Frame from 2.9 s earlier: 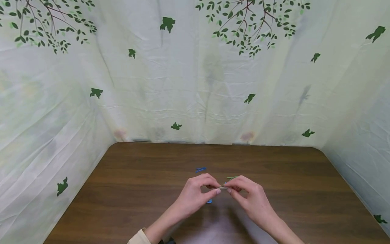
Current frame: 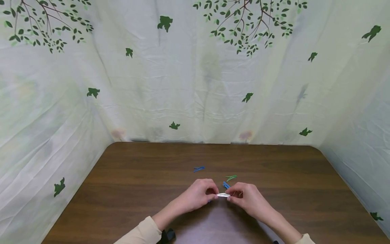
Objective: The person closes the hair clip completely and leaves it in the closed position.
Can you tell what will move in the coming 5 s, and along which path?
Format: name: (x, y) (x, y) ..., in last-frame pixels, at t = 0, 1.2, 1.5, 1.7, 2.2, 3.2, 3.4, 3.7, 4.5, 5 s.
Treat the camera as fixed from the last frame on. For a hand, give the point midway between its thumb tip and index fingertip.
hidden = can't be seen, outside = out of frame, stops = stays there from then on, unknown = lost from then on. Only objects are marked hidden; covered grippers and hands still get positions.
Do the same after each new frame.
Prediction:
left hand: (213, 196) (212, 200) (212, 200) (212, 200) (212, 200) (210, 187) stops
right hand: (221, 197) (220, 199) (221, 200) (221, 200) (220, 199) (224, 188) stops

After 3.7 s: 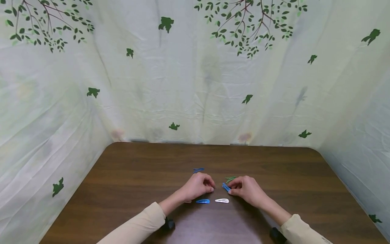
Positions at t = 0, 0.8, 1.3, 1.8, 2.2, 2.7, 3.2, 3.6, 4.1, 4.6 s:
blue snap hair clip: (227, 188) (225, 190) (227, 189) (228, 187) (228, 184) (224, 183) (221, 184) (219, 186) (216, 193) (213, 195)
left hand: (209, 189) (208, 189) (208, 189) (207, 189) (206, 186) (202, 186) (200, 186) (198, 189) (204, 196) (205, 197)
right hand: (222, 190) (221, 191) (223, 190) (224, 187) (224, 184) (221, 184) (218, 184) (216, 188) (213, 194) (211, 197)

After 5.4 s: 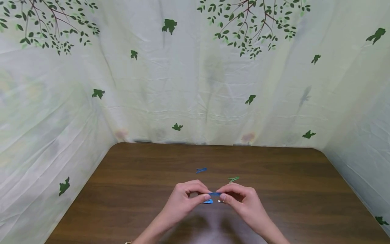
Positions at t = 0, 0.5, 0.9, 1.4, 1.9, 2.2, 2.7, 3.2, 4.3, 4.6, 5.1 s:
blue snap hair clip: (215, 194) (214, 198) (214, 196) (213, 197) (210, 200) (208, 203) (201, 210) (194, 213) (187, 215) stops
left hand: (205, 197) (206, 200) (206, 199) (202, 199) (200, 202) (197, 205) (190, 211) (183, 215) (175, 216) stops
right hand: (214, 195) (213, 198) (214, 193) (209, 198) (208, 202) (205, 205) (198, 212) (191, 217) (185, 218) stops

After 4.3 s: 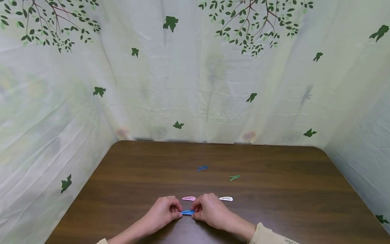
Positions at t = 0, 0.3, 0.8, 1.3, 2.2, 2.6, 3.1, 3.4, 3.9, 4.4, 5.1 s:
left hand: (176, 214) (177, 213) (177, 214) (175, 212) (179, 184) (183, 176) (185, 169) stops
right hand: (186, 215) (186, 215) (187, 214) (192, 211) (203, 185) (206, 176) (206, 170) (205, 168) (204, 166) (200, 167) (200, 168)

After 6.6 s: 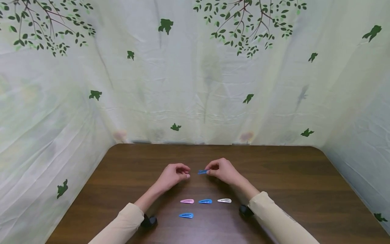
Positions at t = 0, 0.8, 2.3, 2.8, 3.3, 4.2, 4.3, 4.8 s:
blue snap hair clip: (204, 172) (206, 172) (208, 187) (207, 189) stops
left hand: (184, 173) (188, 175) (196, 191) (200, 192) (199, 193) stops
right hand: (200, 172) (203, 172) (208, 188) (206, 191) (205, 191) (207, 193) (207, 194) (207, 190)

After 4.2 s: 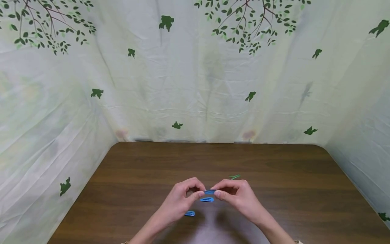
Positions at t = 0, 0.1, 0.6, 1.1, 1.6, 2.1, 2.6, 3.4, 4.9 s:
blue snap hair clip: (210, 192) (209, 194) (209, 191) (208, 194) (209, 198) (210, 203) (209, 208) (207, 210) (208, 214)
left hand: (201, 193) (201, 194) (199, 194) (198, 195) (199, 198) (198, 204) (197, 208) (196, 210) (197, 215)
right hand: (208, 192) (208, 193) (208, 189) (208, 192) (206, 198) (206, 205) (205, 210) (205, 211) (206, 214)

